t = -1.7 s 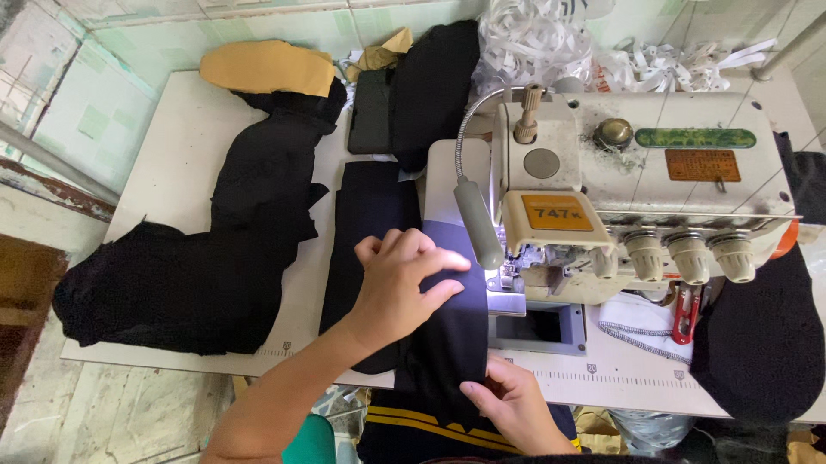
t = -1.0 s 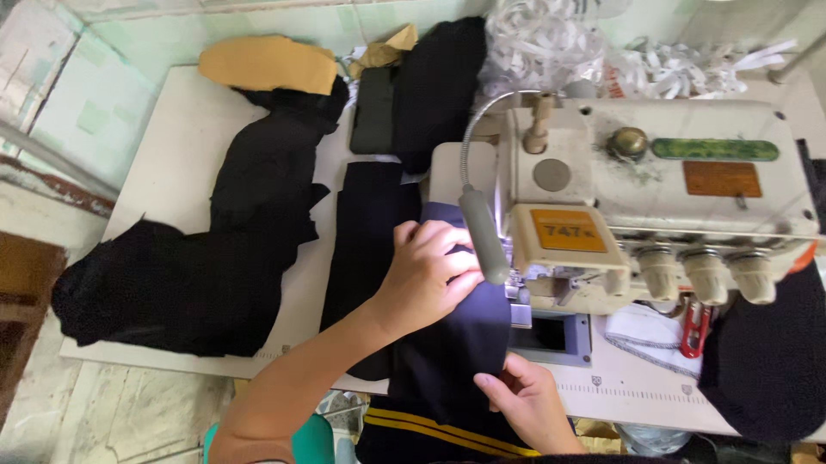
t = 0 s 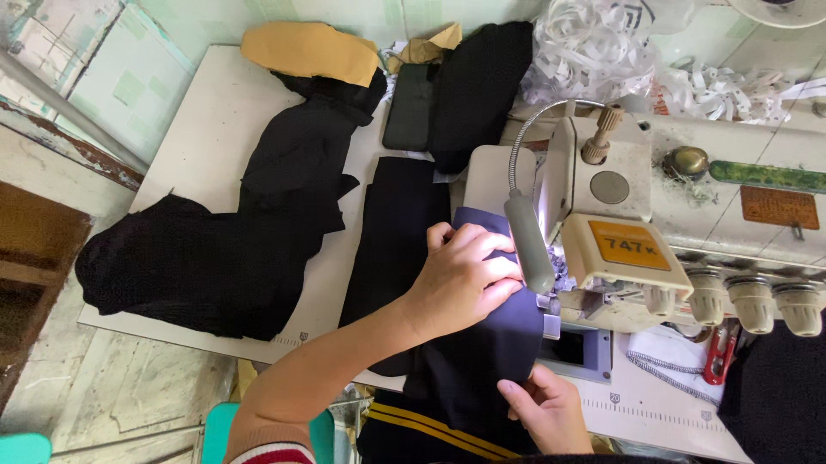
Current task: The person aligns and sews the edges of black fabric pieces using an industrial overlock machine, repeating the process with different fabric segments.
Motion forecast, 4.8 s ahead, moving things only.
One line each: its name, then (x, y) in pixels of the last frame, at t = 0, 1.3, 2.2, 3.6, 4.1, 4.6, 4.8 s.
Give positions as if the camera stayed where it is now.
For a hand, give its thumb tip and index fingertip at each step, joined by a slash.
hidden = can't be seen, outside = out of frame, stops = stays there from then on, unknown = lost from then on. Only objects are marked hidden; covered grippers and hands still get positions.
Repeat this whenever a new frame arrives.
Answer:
layered black fabric sock piece: (488, 338) (490, 338) (492, 320) (498, 327) (497, 324) (491, 322) (490, 316)
left hand: (517, 276)/(514, 282) (524, 284)/(513, 283) (467, 349)/(425, 280) (454, 433)/(455, 406) (451, 434)/(452, 418) (442, 431)/(451, 413) (438, 413)/(445, 407)
right hand: (502, 386)/(509, 388) (504, 391)/(509, 395) (513, 381)/(502, 360) (503, 428)/(501, 427) (494, 421)/(494, 427) (496, 442)/(485, 444) (492, 427)/(482, 439)

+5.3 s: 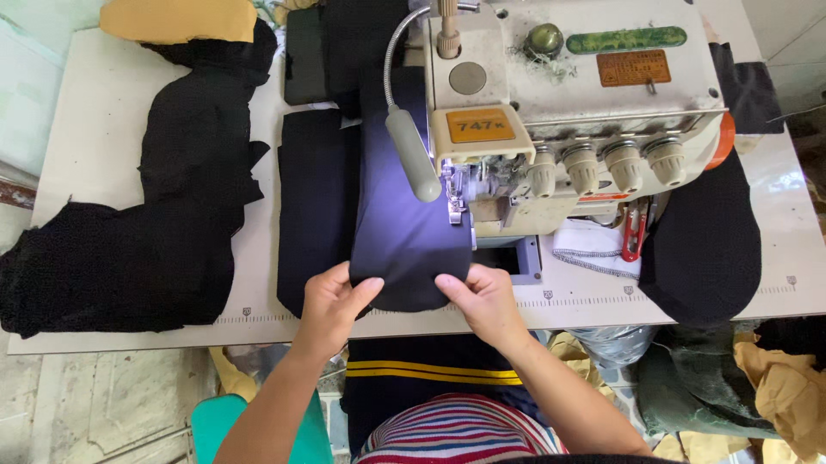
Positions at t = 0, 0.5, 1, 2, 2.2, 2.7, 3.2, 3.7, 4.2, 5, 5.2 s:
layered black fabric sock piece: (407, 213) (407, 218) (407, 219) (406, 217) (408, 220) (416, 227) (414, 224) (413, 226) (410, 214) (395, 227) (413, 265)
left hand: (379, 280)/(384, 267) (380, 274)/(389, 275) (382, 279)/(383, 284) (386, 276)/(387, 282) (408, 280)/(415, 270) (426, 278)/(423, 304) (427, 267)/(415, 292) (430, 292)/(427, 326) (440, 256)/(447, 250) (408, 201)/(397, 162) (427, 259)/(432, 244)
right hand: (441, 278)/(443, 293) (426, 285)/(426, 287) (436, 284)/(434, 289) (417, 276)/(419, 295) (437, 269)/(453, 294) (437, 276)/(460, 302) (456, 268)/(456, 279) (443, 271)/(444, 288) (452, 259)/(448, 280) (461, 276)/(454, 281) (460, 283)/(453, 284)

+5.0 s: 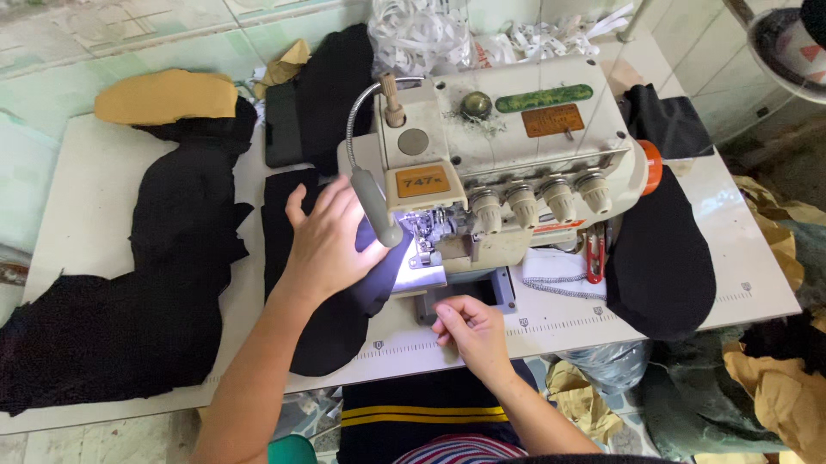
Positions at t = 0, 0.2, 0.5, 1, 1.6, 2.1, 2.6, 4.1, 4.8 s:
layered black fabric sock piece: (372, 264) (390, 298) (427, 332) (321, 302) (297, 265) stops
long black fabric piece: hidden hidden hidden (70, 356) (52, 353) (331, 356) (309, 332) (378, 286) (389, 294)
left hand: (384, 240)/(371, 206) (406, 291)/(408, 277) (454, 283)/(450, 259) (292, 265)/(270, 300) (199, 296)/(192, 288) (366, 387)/(351, 385) (325, 257)/(319, 255) (374, 217)/(373, 225) (506, 374)/(514, 359)
right hand: (442, 306)/(437, 312) (442, 312)/(435, 315) (443, 313)/(441, 325) (453, 308)/(445, 309) (440, 314)/(435, 312) (370, 322)/(360, 325) (350, 358)/(346, 338) (425, 323)/(447, 339) (646, 270)/(647, 269)

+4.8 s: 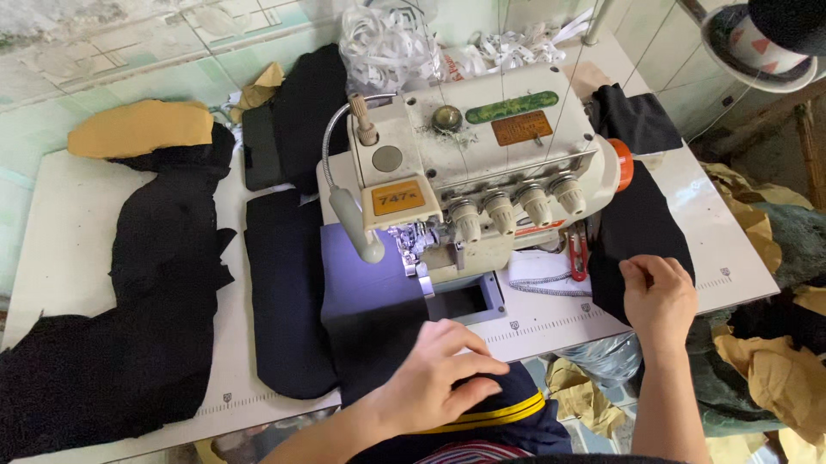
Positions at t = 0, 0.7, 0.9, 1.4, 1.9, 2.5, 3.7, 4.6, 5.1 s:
long black fabric piece: (374, 316) (374, 316) (374, 316) (374, 316) (374, 316) (374, 316) (326, 235) (331, 238) (334, 234)
rounded black fabric piece: (643, 245) (504, 378) (439, 367) (381, 339) (383, 336) (385, 346) (386, 334) stops
left hand: (499, 385)/(506, 369) (516, 335)/(522, 345) (454, 373)/(454, 368) (393, 284)/(382, 278) (385, 275)/(384, 275) (386, 289)/(385, 292) (385, 262)/(368, 274) (389, 268)/(394, 263) (395, 265)/(397, 260)
right hand: (629, 265)/(630, 265) (520, 451)/(520, 455) (479, 407)/(452, 330) (416, 342)/(444, 358) (409, 340)/(419, 339) (411, 364)/(436, 371) (418, 337)/(450, 349) (419, 346)/(446, 359) (421, 343)/(444, 358)

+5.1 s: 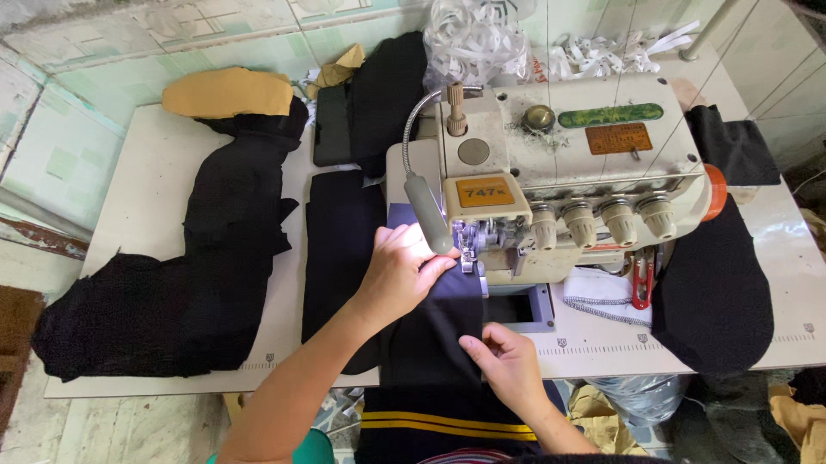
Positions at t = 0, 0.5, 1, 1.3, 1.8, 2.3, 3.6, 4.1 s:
long black fabric piece: (405, 218) (420, 253) (407, 255) stops
left hand: (454, 259)/(457, 254) (421, 262)/(413, 235) (404, 367)/(374, 320) (428, 379)/(426, 349) (429, 394)/(422, 357) (423, 396)/(421, 380) (412, 398)/(419, 375) (411, 397)/(417, 376)
right hand: (464, 340)/(485, 360) (467, 327)/(480, 342) (453, 358)/(447, 353) (462, 365)/(461, 360) (471, 373)/(475, 361) (475, 394)/(472, 390) (466, 399)/(473, 413) (467, 398)/(477, 411)

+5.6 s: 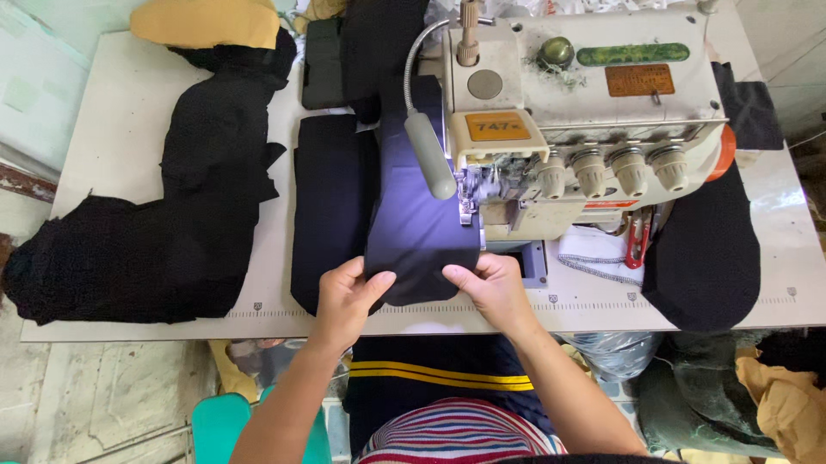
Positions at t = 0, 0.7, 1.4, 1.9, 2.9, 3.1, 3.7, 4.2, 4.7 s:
long black fabric piece: (400, 161) (398, 157) (393, 164) (394, 175) (390, 204) (385, 224) (395, 163) (399, 202) hidden
rounded black fabric piece: (423, 232) (428, 233) (420, 232) (426, 234) (434, 234) (434, 238) (430, 211) (403, 234) (492, 253)
left hand: (391, 275)/(393, 269) (384, 266)/(393, 273) (388, 274)/(382, 289) (403, 273)/(405, 268) (454, 276)/(451, 276) (463, 300)/(461, 296) (428, 208)/(421, 211) (421, 197)/(409, 165) (493, 250)/(492, 228)
right hand: (448, 269)/(450, 279) (440, 287)/(438, 286) (434, 269)/(430, 284) (424, 274)/(428, 298) (464, 273)/(488, 296) (474, 269)/(494, 292) (463, 273)/(461, 278) (464, 285)/(463, 290) (470, 290)/(467, 294)

